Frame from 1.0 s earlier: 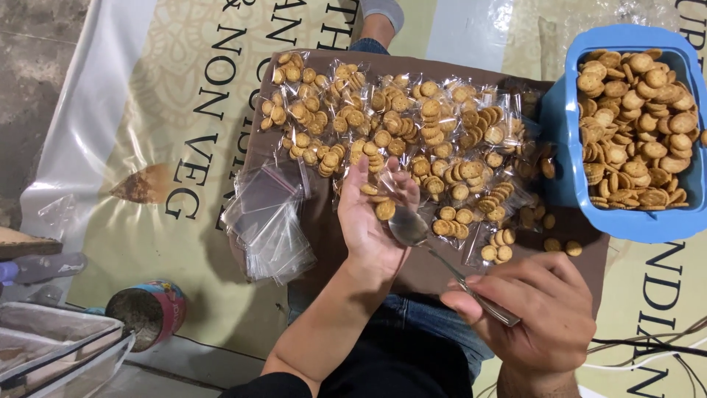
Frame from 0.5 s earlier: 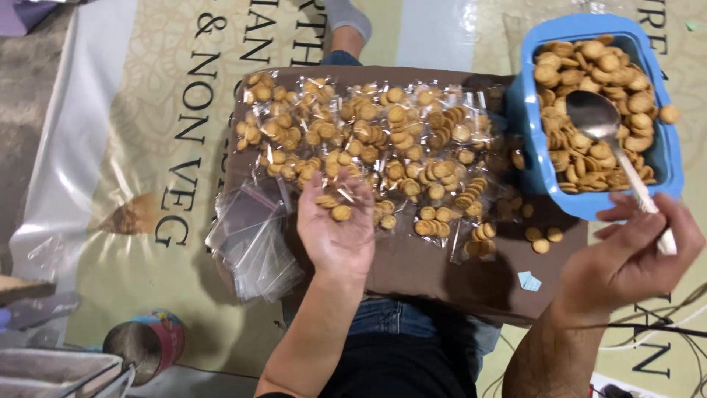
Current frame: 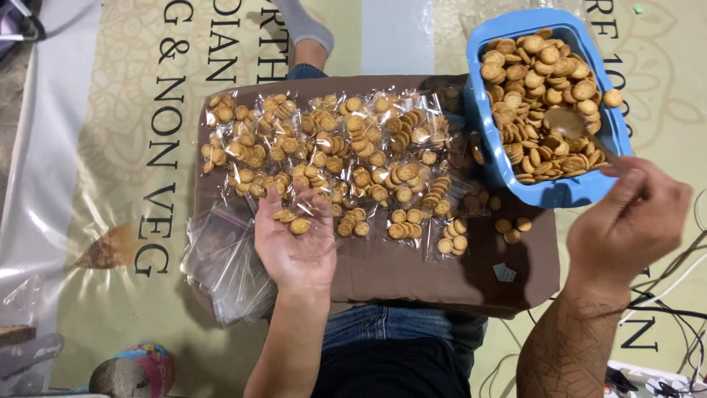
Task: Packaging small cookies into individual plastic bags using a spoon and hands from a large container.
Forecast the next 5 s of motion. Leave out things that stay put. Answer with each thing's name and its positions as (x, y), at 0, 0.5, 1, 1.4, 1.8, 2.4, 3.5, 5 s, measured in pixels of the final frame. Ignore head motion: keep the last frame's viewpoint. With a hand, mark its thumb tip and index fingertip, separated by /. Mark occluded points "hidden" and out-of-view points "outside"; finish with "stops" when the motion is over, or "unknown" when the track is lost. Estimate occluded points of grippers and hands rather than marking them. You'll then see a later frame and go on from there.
metal spoon: (598, 144) (586, 142) (581, 145) (592, 147) (499, 204) (476, 197) (547, 172) (547, 172)
small clear plastic bag of cookies: (294, 219) (294, 216) (298, 216) (298, 219) (313, 209) (318, 218) (387, 227) (377, 210)
small round cookie: hidden hidden hidden (540, 118) (436, 178) hidden hidden hidden
left hand: (267, 202)/(274, 190) (265, 200)/(275, 190) (271, 198)/(281, 189) (270, 202)/(280, 191) (290, 189)/(297, 181) (287, 198)/(296, 198) (345, 216)/(364, 196) (359, 216)/(357, 200)
right hand: (640, 169)/(620, 164) (650, 153)/(628, 153) (642, 151)/(620, 158) (665, 157)/(645, 163) (578, 215)/(561, 225) (526, 236)/(514, 231) (407, 214)/(408, 209) (386, 213)/(390, 205)

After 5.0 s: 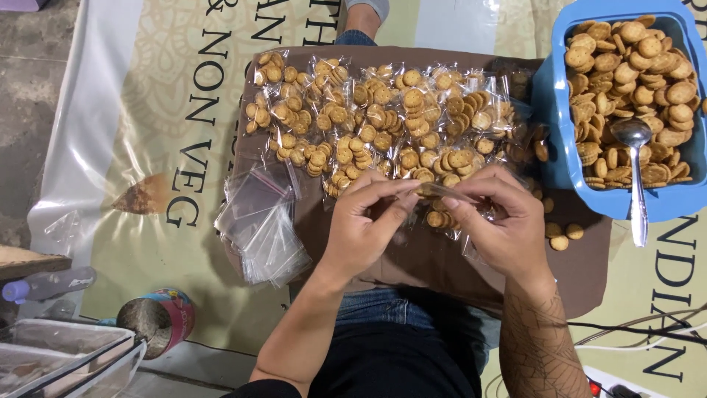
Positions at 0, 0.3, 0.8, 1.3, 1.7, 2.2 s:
small clear plastic bag of cookies: (433, 195) (439, 215) (430, 196) (412, 192) (378, 113) (376, 106)
left hand: (415, 199)/(417, 181) (418, 207)/(426, 193) (418, 213)/(404, 176) (405, 210)/(402, 169) (358, 120)/(361, 95) (327, 114)/(322, 100)
right hand: (442, 199)/(449, 191) (446, 208)/(453, 202) (443, 202)/(462, 157) (422, 202)/(420, 202) (421, 211)/(425, 187) (393, 221)/(390, 208)

